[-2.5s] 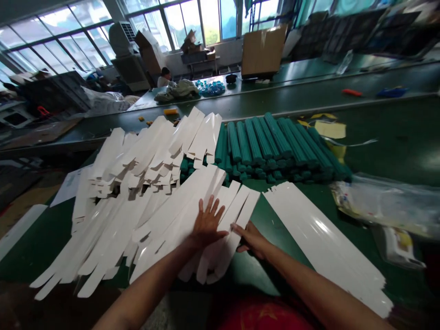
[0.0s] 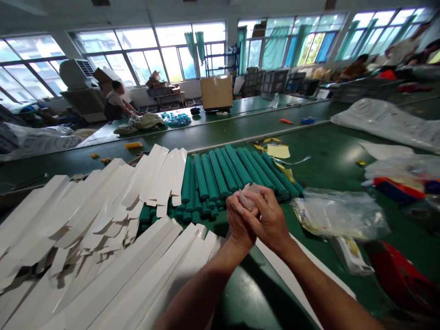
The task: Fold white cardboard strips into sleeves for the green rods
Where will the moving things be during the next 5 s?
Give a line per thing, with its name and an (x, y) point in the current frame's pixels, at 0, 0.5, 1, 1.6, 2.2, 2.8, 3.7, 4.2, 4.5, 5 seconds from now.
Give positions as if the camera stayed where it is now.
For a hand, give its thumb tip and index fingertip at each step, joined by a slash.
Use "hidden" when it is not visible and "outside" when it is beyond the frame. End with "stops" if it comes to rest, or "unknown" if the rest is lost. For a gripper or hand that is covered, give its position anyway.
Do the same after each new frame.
white cardboard sleeve: (249, 205) (241, 209) (229, 208) (235, 212) (234, 236) (245, 225) (257, 234) (252, 228) (233, 231) (210, 260)
left hand: (253, 204)/(239, 193) (243, 203)/(244, 189) (236, 205)/(232, 199) (236, 206)/(236, 188) (239, 205)/(238, 197) (267, 225)/(231, 194) (267, 233)/(238, 206) (258, 225)/(232, 201) (230, 195)/(205, 178) (236, 222)/(224, 195)
right hand: (246, 208)/(247, 194) (251, 202)/(244, 202) (244, 200)/(239, 193) (247, 208)/(240, 204) (241, 204)/(242, 199) (249, 218)/(242, 215) (262, 229)/(264, 227) (250, 212)/(259, 212) (267, 301)/(276, 308) (242, 246)/(241, 235)

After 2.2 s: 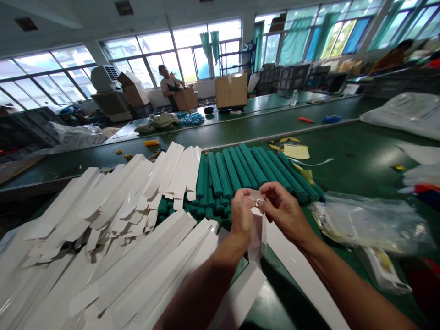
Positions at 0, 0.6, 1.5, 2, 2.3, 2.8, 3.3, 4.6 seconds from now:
white cardboard sleeve: (256, 227) (267, 218) (278, 229) (273, 222) (253, 225) (227, 251) (223, 244) (223, 244)
white cardboard sleeve: hidden hidden hidden hidden hidden hidden (312, 262) (270, 218)
left hand: (255, 202)/(255, 194) (285, 224)/(248, 191) (285, 233)/(255, 203) (275, 224)/(248, 198) (246, 192)/(222, 175) (251, 220)/(239, 193) (245, 255)/(246, 240) (284, 211)/(264, 189)
right hand: (258, 201)/(259, 196) (267, 215)/(260, 213) (280, 227)/(282, 225) (268, 210)/(277, 210) (281, 302)/(292, 310) (255, 245)/(254, 234) (280, 245)/(283, 243) (261, 241)/(258, 225)

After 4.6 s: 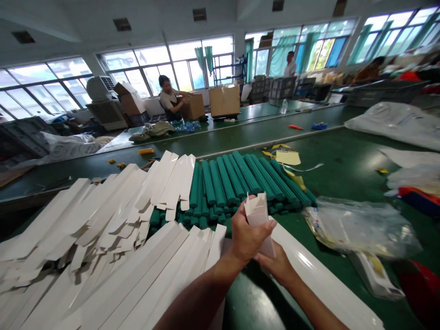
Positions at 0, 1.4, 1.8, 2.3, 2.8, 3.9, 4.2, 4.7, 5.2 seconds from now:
white cardboard sleeve: (261, 226) (241, 229) (237, 226) (235, 229) (237, 231) (238, 228) (237, 229) (240, 229) (241, 236)
left hand: (272, 220)/(254, 198) (246, 209)/(238, 199) (236, 206)/(236, 195) (233, 211)/(234, 196) (231, 204)/(234, 193) (257, 230)/(227, 202) (251, 230)/(224, 204) (254, 232)/(227, 208) (252, 237)/(226, 212)
right hand: (253, 251)/(251, 234) (252, 214)/(249, 208) (246, 218)/(242, 213) (245, 216)/(241, 214) (240, 213)/(241, 206) (241, 224)/(237, 219) (242, 222)/(239, 219) (245, 223)/(247, 228) (245, 227)/(248, 228)

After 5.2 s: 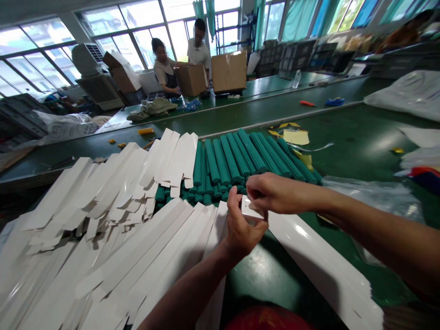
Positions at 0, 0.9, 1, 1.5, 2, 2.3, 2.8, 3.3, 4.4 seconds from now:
white cardboard sleeve: (252, 211) (252, 211) (244, 230) (251, 255) (247, 272) stops
white cardboard sleeve: hidden hidden hidden (319, 274) (286, 251) (281, 230) (269, 215) (271, 198) (279, 204)
left hand: (261, 212)/(234, 188) (260, 202)/(232, 179) (252, 195)/(227, 175) (266, 217)/(261, 201) (281, 202)/(266, 194) (290, 204)/(269, 185) (274, 184)/(262, 178) (276, 188)/(259, 184) (274, 188)/(271, 171)
right hand: (255, 203)/(258, 204) (265, 191)/(273, 194) (271, 202)/(279, 205) (290, 234)/(296, 227) (272, 224)/(269, 222) (262, 222)/(259, 212) (262, 233)/(260, 217) (275, 204)/(278, 184) (287, 193)/(280, 188)

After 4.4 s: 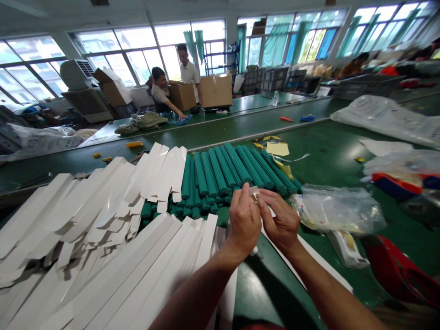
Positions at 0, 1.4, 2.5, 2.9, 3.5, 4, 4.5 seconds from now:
white cardboard sleeve: (255, 213) (249, 210) (253, 215) (236, 254) (232, 243) hidden hidden
white cardboard sleeve: hidden hidden hidden (304, 264) (284, 244) (270, 226) (264, 213)
left hand: (250, 198)/(249, 183) (258, 213)/(234, 191) (262, 218)/(244, 201) (254, 205)/(241, 198) unknown
right hand: (261, 202)/(255, 198) (249, 210)/(244, 204) (246, 208)/(256, 203) (274, 232)/(281, 228) (272, 229)/(277, 235) (260, 230)/(256, 213) (267, 230)/(261, 216)

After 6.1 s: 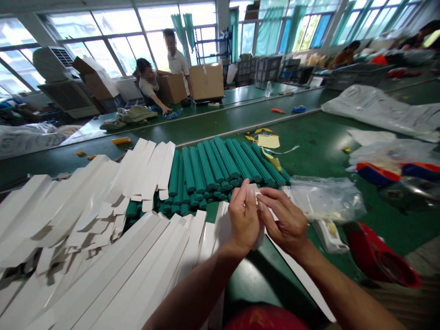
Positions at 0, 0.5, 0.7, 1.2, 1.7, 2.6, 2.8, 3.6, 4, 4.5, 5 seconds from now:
white cardboard sleeve: (257, 215) (260, 225) (264, 232) (268, 219) (266, 224) (260, 222) (258, 222) (238, 242) (248, 257) stops
white cardboard sleeve: hidden hidden hidden hidden hidden hidden hidden (295, 258) (297, 240) (259, 220) (252, 209)
left hand: (248, 190)/(251, 181) (252, 199)/(254, 192) (246, 198)/(250, 194) (277, 228)/(261, 199) (271, 231)/(251, 193) (267, 228)/(245, 197) (263, 227)/(248, 199) (231, 199)/(215, 181) (261, 211)/(247, 199) (274, 215)/(253, 185) (258, 187)/(247, 188)
right hand: (264, 205)/(255, 199) (260, 198)/(251, 196) (263, 200)/(252, 199) (270, 211)/(263, 212) (269, 221)/(259, 217) (260, 217)/(263, 217) (257, 215)/(263, 213) (272, 236)/(277, 227) (278, 232)/(287, 216) (254, 234)/(259, 209) (248, 237)/(255, 214)

